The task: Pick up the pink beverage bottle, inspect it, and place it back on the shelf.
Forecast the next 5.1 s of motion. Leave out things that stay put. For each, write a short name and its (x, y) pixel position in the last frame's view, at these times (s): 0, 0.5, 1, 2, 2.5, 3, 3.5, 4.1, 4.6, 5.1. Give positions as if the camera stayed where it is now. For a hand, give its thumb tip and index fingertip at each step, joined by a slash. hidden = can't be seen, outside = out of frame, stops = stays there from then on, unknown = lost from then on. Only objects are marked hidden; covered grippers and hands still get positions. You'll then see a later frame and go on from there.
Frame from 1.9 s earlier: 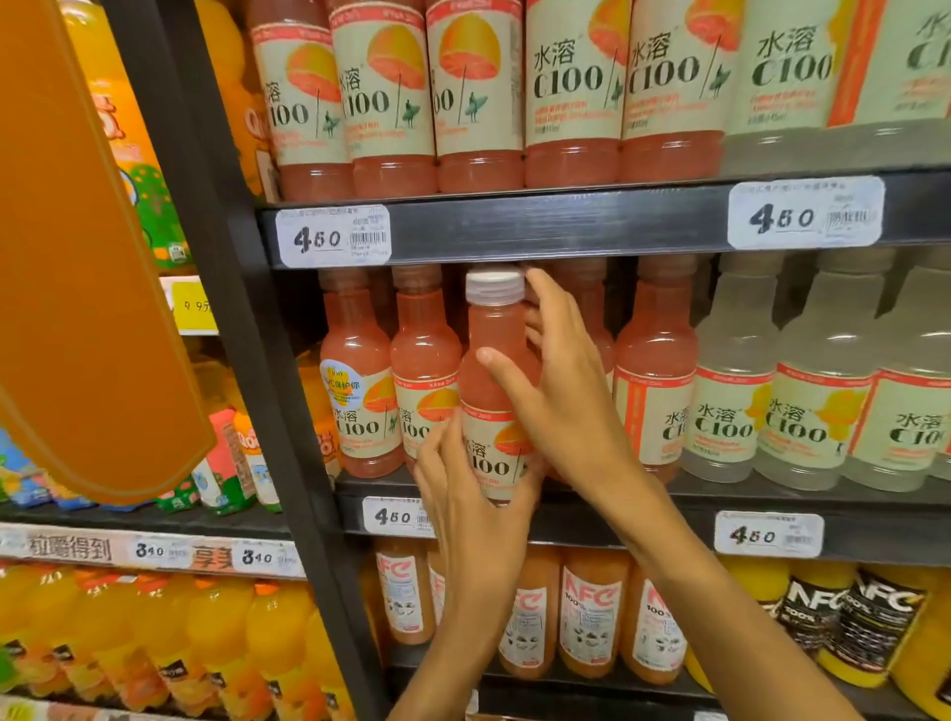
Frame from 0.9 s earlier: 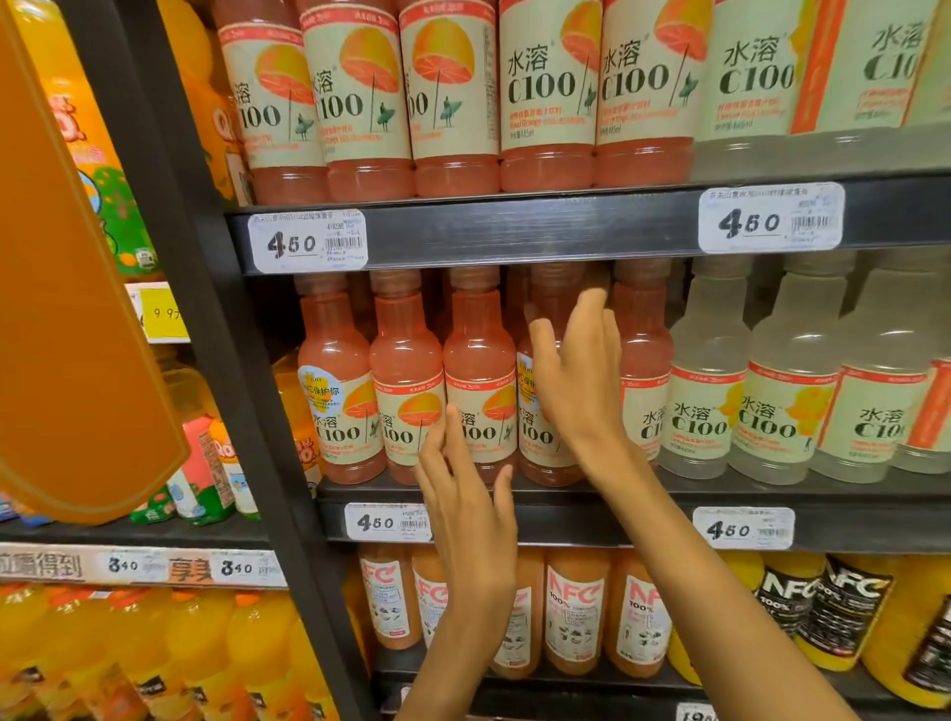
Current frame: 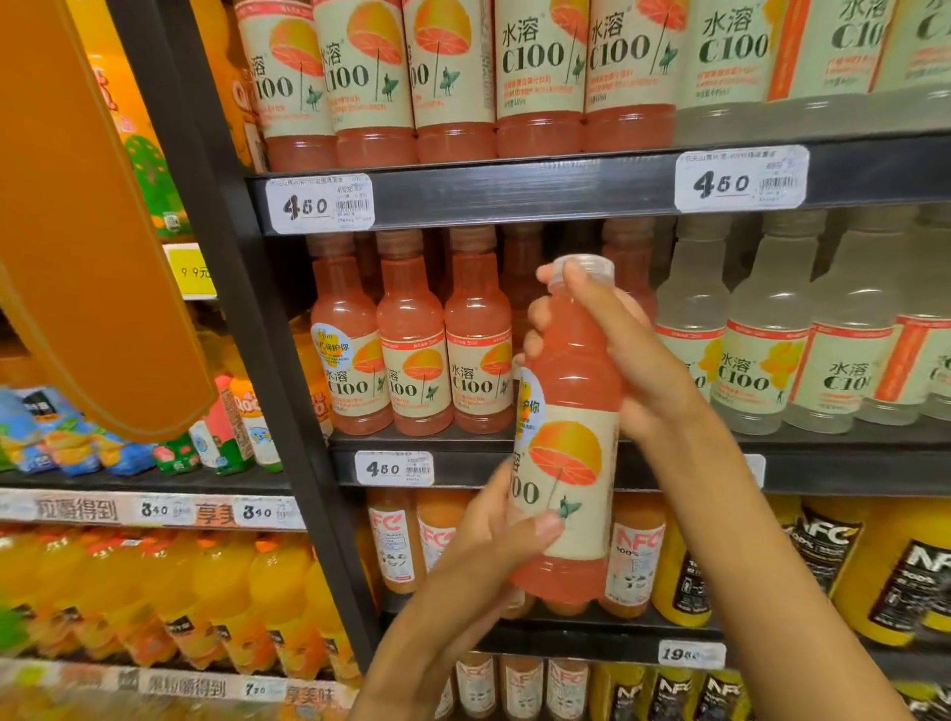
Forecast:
pink C100 bottle with blue sticker: (569, 431) (553, 439) (555, 421) (561, 450) (559, 442) (556, 434) (534, 411) (538, 443) (557, 463) (562, 456)
left hand: (579, 518)/(567, 458) (541, 478)/(591, 452) (576, 524)/(552, 457) (512, 459)/(626, 465) unknown
right hand: (555, 268)/(533, 275) (553, 253)/(522, 270) (546, 254)/(543, 255) (551, 275)/(547, 313) unknown

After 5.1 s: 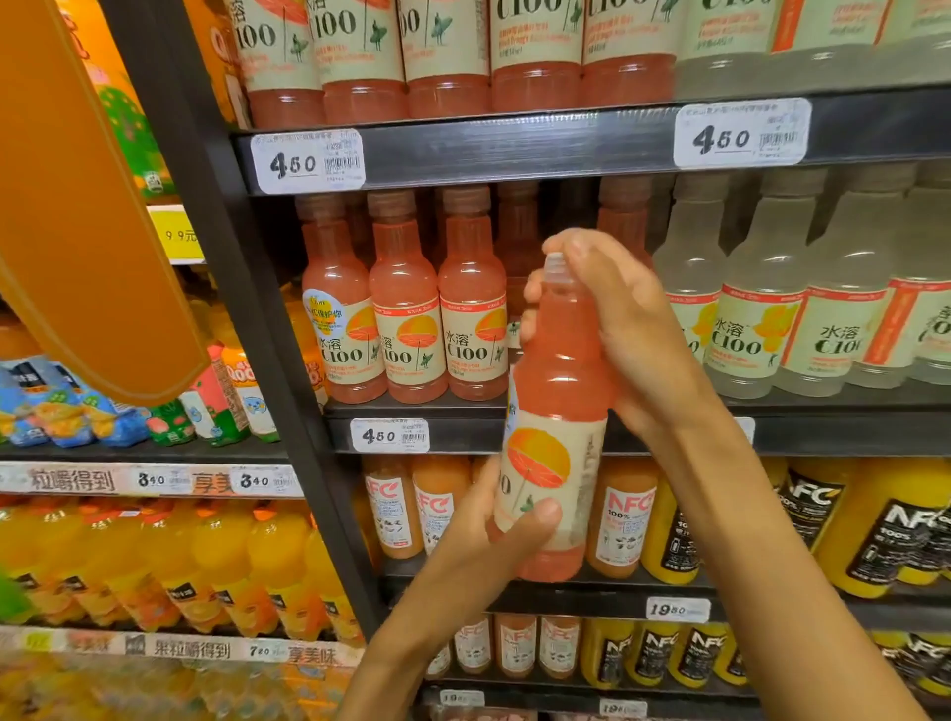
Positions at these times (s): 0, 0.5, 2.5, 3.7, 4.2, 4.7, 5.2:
pink C100 bottle with blue sticker: (557, 416) (568, 418) (564, 380) (543, 300) stops
pink C100 drink bottle: (626, 226) (626, 226) (626, 226) (626, 226) (626, 226) (657, 306) (715, 339)
left hand: (568, 496)/(563, 449) (551, 468)/(564, 436) (569, 454)/(581, 435) (560, 374)/(509, 323) (566, 380)/(505, 324) (670, 429)/(590, 335) (676, 451)/(668, 398)
right hand: (556, 243)/(534, 253) (552, 231)/(543, 233) (556, 240)/(529, 263) (534, 236)/(569, 236) (612, 238)/(630, 250) (623, 240)/(641, 215) (678, 204)/(635, 217)

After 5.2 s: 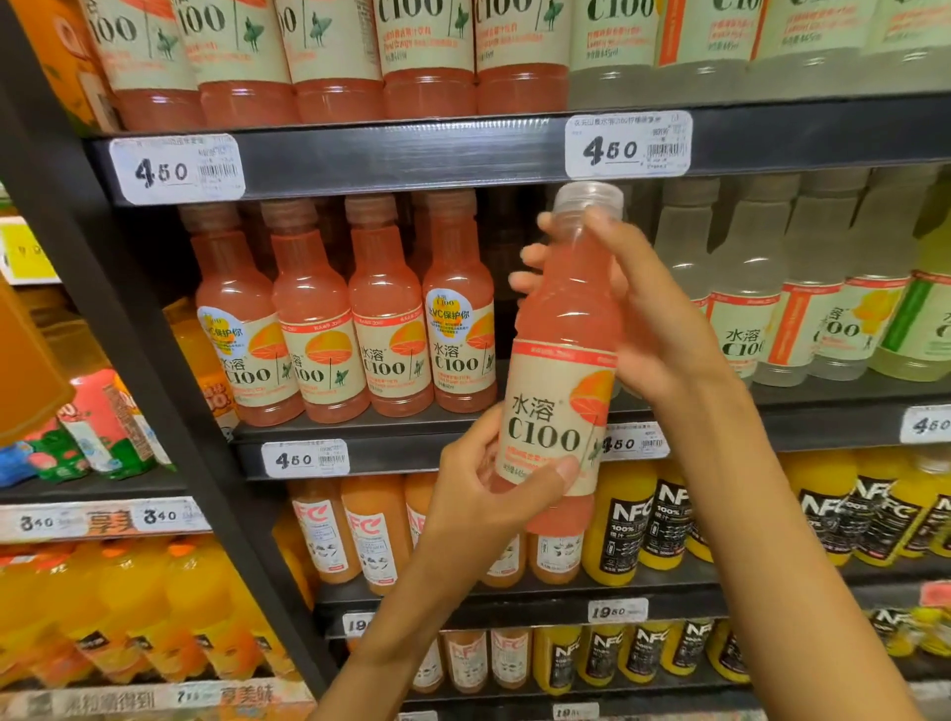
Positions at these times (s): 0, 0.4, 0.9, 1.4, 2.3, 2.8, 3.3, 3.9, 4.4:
pink C100 drink bottle: (563, 364) (586, 399) (626, 392) (597, 410) (613, 433) (635, 438) (608, 467) (606, 427) (612, 428)
left hand: (574, 468)/(569, 412) (622, 468)/(602, 431) (647, 483)/(631, 428) (582, 450)/(649, 458) (581, 465)/(689, 506) (631, 469)/(693, 478) (683, 468)/(643, 426) (626, 549)/(594, 446) (634, 550)/(603, 448)
right hand: (567, 216)/(533, 228) (575, 249)/(558, 273) (630, 216)/(610, 245) (599, 207)/(564, 245) (656, 216)/(587, 260) (609, 267)/(582, 292) (563, 315)/(560, 346) (623, 265)/(557, 277) (630, 288)/(584, 265)

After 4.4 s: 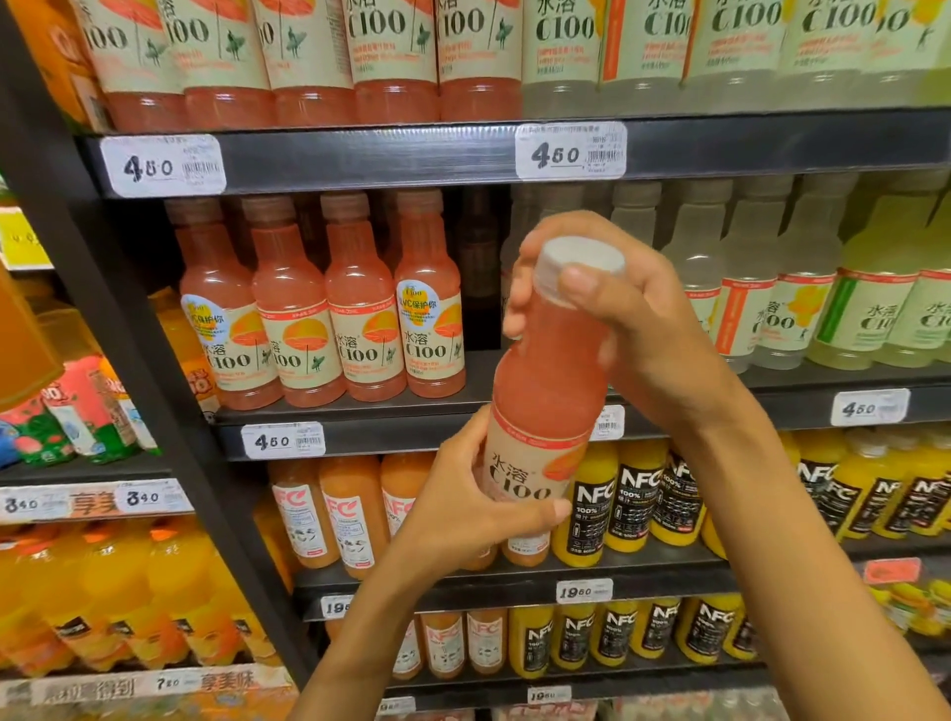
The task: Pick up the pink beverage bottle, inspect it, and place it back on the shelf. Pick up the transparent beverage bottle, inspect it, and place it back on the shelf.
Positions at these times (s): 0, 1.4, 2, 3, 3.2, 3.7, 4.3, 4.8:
pink C100 drink bottle: (545, 394) (548, 392) (541, 371) (511, 310) (510, 302) (497, 292) stops
transparent C100 drink bottle: (560, 199) (560, 199) (560, 199) (560, 199) (560, 199) (560, 199) (558, 264) (586, 295)
left hand: (573, 508)/(549, 419) (541, 435)/(565, 414) (518, 425)/(552, 413) (536, 363)/(504, 323) (529, 348)/(479, 305) (510, 374)/(457, 314) (519, 349)/(464, 297) (610, 399)/(540, 343)
right hand: (549, 268)/(516, 251) (533, 235)/(529, 226) (525, 231)/(526, 237) (510, 202)/(508, 233) (512, 201)/(517, 228) (500, 242)/(525, 225) (554, 252)/(559, 256) (559, 243)/(589, 194)

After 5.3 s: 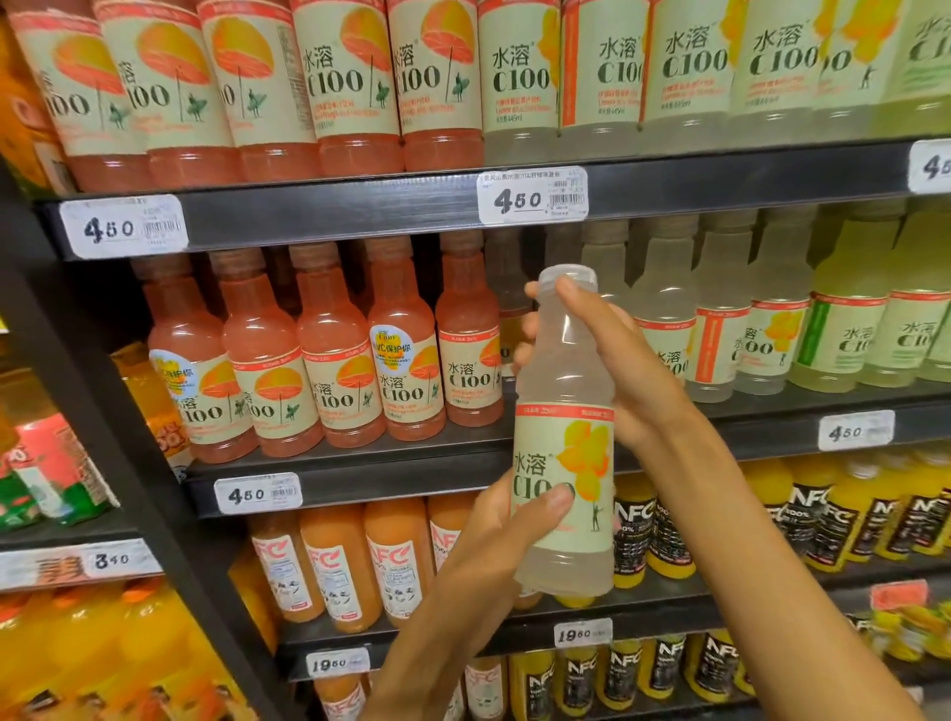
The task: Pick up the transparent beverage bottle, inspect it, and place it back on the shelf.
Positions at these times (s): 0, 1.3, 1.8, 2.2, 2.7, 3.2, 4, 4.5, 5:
transparent C100 drink bottle: (565, 431) (567, 442) (565, 451) (554, 441) (540, 428) (523, 453) (540, 448) (540, 427) (554, 416)
left hand: (574, 497)/(573, 462) (510, 465)/(583, 473) (520, 454)/(619, 480) unknown
right hand: (551, 282)/(522, 287) (552, 274)/(531, 289) (554, 276)/(542, 310) unknown

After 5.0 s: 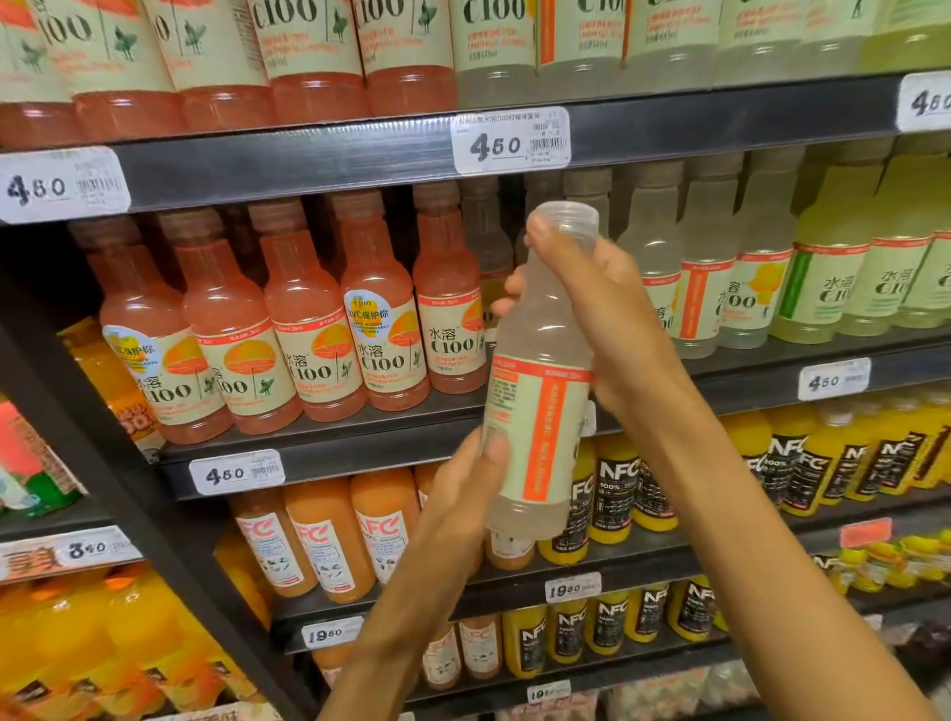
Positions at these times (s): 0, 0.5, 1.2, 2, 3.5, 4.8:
transparent C100 drink bottle: (542, 375) (556, 377) (545, 309) (518, 291) stops
transparent C100 drink bottle: (590, 193) (590, 193) (590, 193) (590, 193) (590, 193) (725, 370)
left hand: (502, 442)/(532, 410) (512, 422)/(581, 430) (556, 385)/(506, 335) (505, 342)/(462, 293) (533, 317)/(523, 269) (780, 424)/(707, 393)
right hand: (529, 222)/(517, 240) (547, 205)/(525, 225) (566, 214)/(575, 190) (491, 286)/(544, 225) (593, 213)/(610, 211) (693, 219)/(677, 208)

